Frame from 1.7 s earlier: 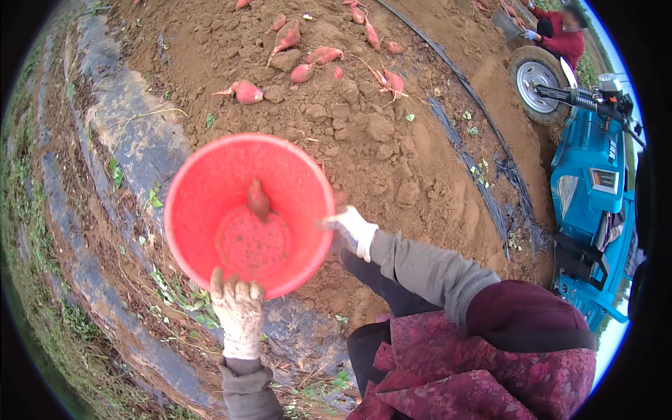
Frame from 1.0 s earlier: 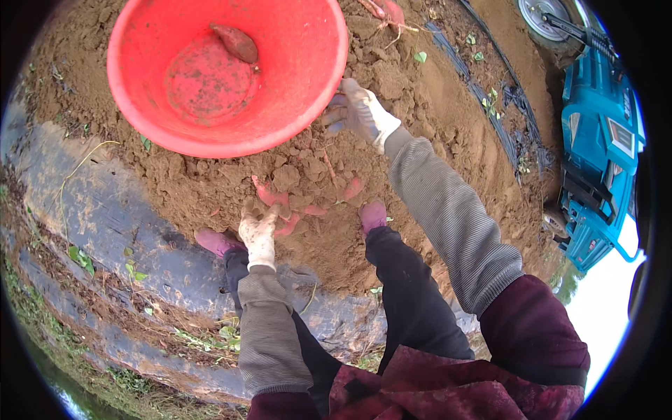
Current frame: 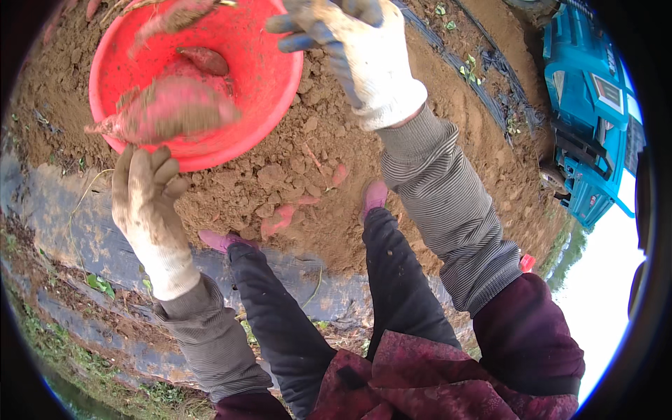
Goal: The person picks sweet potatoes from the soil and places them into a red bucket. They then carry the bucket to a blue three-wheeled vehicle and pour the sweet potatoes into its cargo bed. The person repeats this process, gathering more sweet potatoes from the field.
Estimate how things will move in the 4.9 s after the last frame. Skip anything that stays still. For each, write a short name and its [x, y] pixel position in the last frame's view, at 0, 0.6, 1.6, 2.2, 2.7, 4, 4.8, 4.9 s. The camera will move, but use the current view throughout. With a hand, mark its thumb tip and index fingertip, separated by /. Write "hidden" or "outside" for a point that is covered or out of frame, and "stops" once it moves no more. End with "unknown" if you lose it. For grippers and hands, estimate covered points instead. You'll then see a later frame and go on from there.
red plastic bucket: [197, 79] [197, 79] [197, 79] [197, 79] [216, 73] [76, 153] [86, 118] [86, 115]
plump pointed sweet potato: [277, 219] [286, 224] [245, 225] [155, 78] [160, 75] [74, 132] hidden hidden
sweet potato with branching roots: [307, 199] [307, 199] [307, 206] [347, 3] [201, 84] [103, 129] hidden hidden
sweet potato with a root tail: [152, 107] [152, 107] [152, 107] [152, 107] [152, 107] [154, 103] [96, 129] [93, 131]
large tapered sweet potato: [172, 4] [172, 4] [172, 4] [172, 4] [172, 4] [172, 4] [172, 13] [163, 22]
left hand: [152, 168]/[144, 149] [291, 245]/[270, 227] [241, 256]/[244, 237] [164, 154]/[170, 120] [172, 135]/[146, 132] [63, 213]/[54, 209] [43, 146]/[32, 143] [42, 142]/[31, 140]
right hand: [299, 19]/outside [324, 168]/[331, 166] [298, 220]/[300, 213] [323, 56]/[316, 32] [218, 171]/[210, 155] [151, 113]/[146, 87] [159, 10]/outside [150, 12]/outside

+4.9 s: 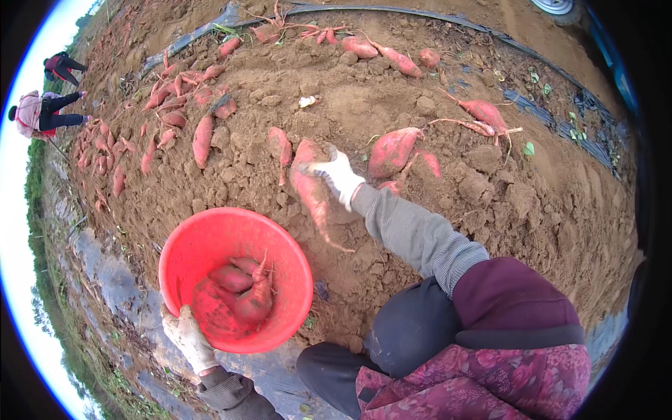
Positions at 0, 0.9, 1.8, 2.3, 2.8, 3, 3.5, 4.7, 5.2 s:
large tapered sweet potato: [310, 181] [223, 259] [224, 262] [225, 262] [222, 263] [222, 263] [217, 262] [229, 267] [228, 268]
small sweet potato: [279, 145] hidden [340, 176] hidden hidden hidden hidden hidden hidden
spindle-shaped sweet potato: hidden [232, 195] [232, 195] [232, 195] [232, 195] [232, 195] [232, 186] [266, 297] [267, 297]
oval sweet potato: hidden hidden [290, 160] [290, 160] [327, 194] [310, 212] [288, 227] hidden hidden
large plump sweet potato: [393, 151] [393, 151] [393, 151] [393, 151] [393, 151] [393, 151] [393, 151] [383, 159] [282, 239]
right hand: [294, 173]/[317, 144] [314, 172]/[296, 161] [345, 188]/[341, 189] [256, 197]/[263, 183] [317, 199]/[328, 185] [291, 216]/[292, 207] [254, 194]/[241, 175] [387, 168]/[388, 139] [323, 250]/[317, 210]

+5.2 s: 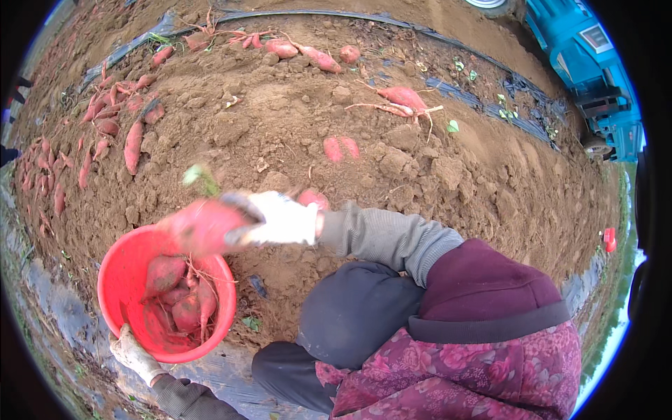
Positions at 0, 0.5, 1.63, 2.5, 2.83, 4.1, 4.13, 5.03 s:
red plastic bucket: [167, 294] [167, 294] [164, 295] [170, 295] [170, 303] [171, 157] [175, 152] [174, 164]
large plump sweet potato: [205, 226] [167, 275] hidden hidden hidden hidden hidden hidden
round sweet potato with a stem: [313, 199] [318, 209] [167, 261] [166, 261] hidden hidden hidden hidden
thin sweet potato with a long stem: [396, 109] [396, 109] [396, 109] [237, 160] [139, 325] [154, 145] [159, 140] hidden
white-tipped sweet potato: [403, 99] [403, 99] [403, 99] [403, 99] [403, 99] [403, 99] [403, 99] [137, 176]
left hand: [123, 325]/[114, 324] [124, 329]/[116, 324] [127, 330]/[117, 333] [129, 325]/[117, 325] [132, 320]/[126, 319] [80, 192]/[80, 193] [85, 176]/[82, 177] [87, 173]/[79, 179]
right hand: [246, 235]/[239, 199] [306, 213]/[308, 188] [309, 130]/[310, 90] [278, 182]/[298, 180] [156, 328]/[141, 288] [316, 86]/[297, 76] [338, 91]/[333, 73] [328, 55]/[343, 46]

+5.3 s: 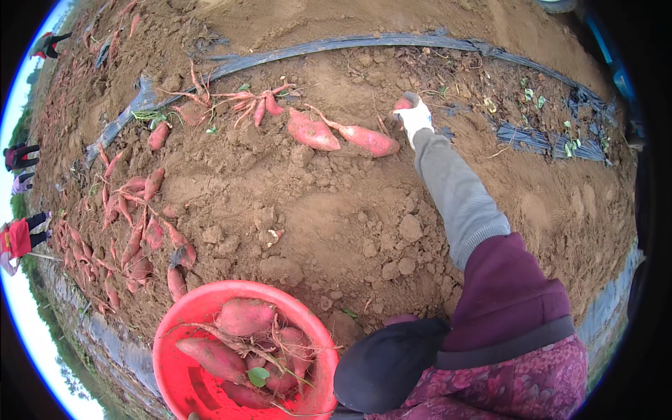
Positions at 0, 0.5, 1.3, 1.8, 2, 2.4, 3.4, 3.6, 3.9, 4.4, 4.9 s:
red plastic bucket: [246, 354] [249, 364] [249, 363] [248, 357] [247, 353] [253, 353] [236, 360] [240, 349] [238, 372] [205, 97] [287, 56]
white-tipped sweet potato: [213, 358] [212, 348] [227, 342] [216, 345] [215, 352] [219, 363] [228, 311] [222, 310] [203, 335] hidden hidden
elongated sweet potato: [369, 141] [354, 134] [242, 394] [239, 375] [241, 371] [249, 374] [218, 390] [231, 378] [239, 402] [199, 108] [296, 19]
thick pink sweet potato: [312, 131] [312, 131] [301, 126] [293, 131] [227, 261] hidden hidden hidden hidden hidden hidden
cluster of thin sweet potatoes: [258, 104] [258, 104] [258, 104] [258, 104] [258, 104] [266, 104] [264, 379] [283, 352] [282, 384] [275, 185] [284, 106]
left hand: [195, 419]/[174, 407] [196, 416]/[183, 400] [198, 415]/[190, 404] [194, 414]/[181, 397] [196, 417]/[181, 400] [198, 419]/[183, 409] [182, 396]/[178, 388] [183, 396]/[180, 388] outside unknown
right hand: [389, 114]/[403, 95] [361, 156]/[356, 121] [304, 160]/[293, 119] [283, 148]/[286, 104] [257, 241]/[224, 186] [279, 103]/[278, 87] [240, 322]/[227, 286] [254, 293]/[271, 280] [244, 315]/[247, 296] [354, 73]/[358, 66] [351, 81]/[361, 65]

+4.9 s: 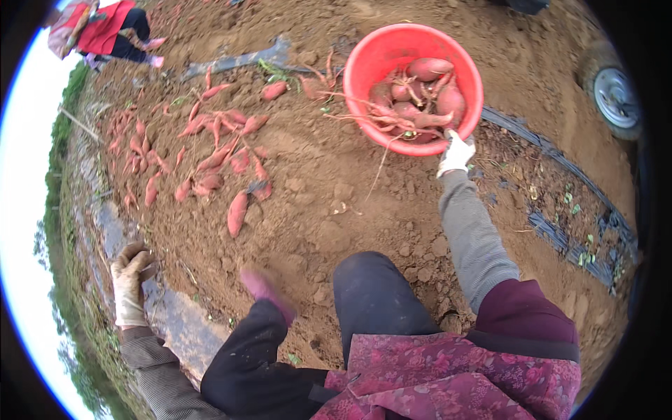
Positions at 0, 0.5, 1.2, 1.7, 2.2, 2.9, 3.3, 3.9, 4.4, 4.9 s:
elongated sweet potato: [429, 68] [433, 68] [394, 59] [394, 59] hidden hidden hidden hidden hidden hidden
long sweet potato with plastic scrap: [237, 213] [239, 206] [203, 161] [146, 145] [354, 43] hidden hidden hidden hidden hidden
tapered sweet potato: [261, 186] [261, 186] [261, 186] [265, 180] [452, 81] [451, 94] [451, 94] [451, 94] [457, 96] [463, 97]
broad sweet potato with a tail: [239, 161] [239, 161] [239, 161] [239, 161] [244, 163] [251, 167] [197, 211] [216, 167] [373, 65] [392, 74]
small oblong sweet potato: [260, 152] [260, 152] [260, 152] [260, 152] [264, 153] [268, 153] [232, 163] [235, 138] [376, 38] hidden
pair of slim sweet potatoes: hidden hidden [224, 155] [224, 155] [224, 155] [224, 155] [224, 155] [224, 136] [402, 32] hidden
left hand: [144, 252]/[143, 243] [244, 225]/[230, 212] [220, 182]/[208, 172] [162, 183]/[167, 166] [318, 47]/[321, 42] [251, 178]/[240, 160] [182, 203]/[192, 199] [193, 163]/[216, 140] [301, 82]/[306, 72] [257, 137]/[251, 128]
right hand: [445, 129]/[456, 121] [464, 127]/[470, 124] [331, 181]/[348, 178] [254, 184]/[263, 164] [446, 87]/[467, 74] [272, 161]/[277, 146] [232, 171]/[236, 163] [228, 154]/[237, 138] [390, 64]/[406, 46] [360, 117]/[353, 99]

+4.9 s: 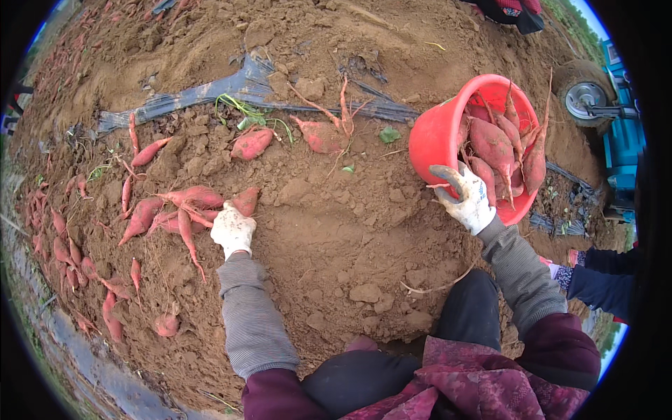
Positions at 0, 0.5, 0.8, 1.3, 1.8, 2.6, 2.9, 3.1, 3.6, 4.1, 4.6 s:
broad sweet potato with a tail: [490, 144] [490, 144] [488, 146] [479, 144] [490, 147] [487, 149] [500, 156] [497, 152] [497, 152] [497, 152] hidden
stubby sweet potato: [244, 202] [373, 144] [380, 130] [334, 227] [334, 227] [334, 227] [334, 227] [334, 227] [324, 222] [450, 221] [488, 141]
sweet potato with forked roots: [322, 135] [314, 132] [323, 134] outside [464, 131] [464, 137] [466, 138] [467, 138] [471, 140] stops
plump sweet potato: [252, 144] [252, 144] [252, 144] [252, 144] [252, 144] [338, 74] [503, 105] [494, 108] stops
bunch of sweet potatoes: [190, 209] [190, 209] [190, 209] [190, 209] [190, 209] [190, 209] [190, 209] [190, 209] [198, 219] [360, 213] [527, 160]
left hand: [245, 221]/[229, 208] [359, 158]/[347, 131] [366, 140]/[352, 132] [431, 23]/[439, 37] [389, 137]/[374, 108] [337, 99]/[327, 60] [485, 118]/[480, 87] [276, 131]/[250, 110] [207, 243]/[189, 207] [335, 237]/[313, 169] [474, 199]/[490, 161]
right hand: [443, 194]/[436, 172] [440, 201]/[430, 175] [432, 198]/[424, 177] [423, 189]/[415, 170] [432, 190]/[425, 170] [431, 202]/[423, 175] [441, 196]/[437, 176] [443, 186]/[446, 160] [325, 242]/[325, 210] [436, 250]/[476, 196] [483, 199]/[493, 189]

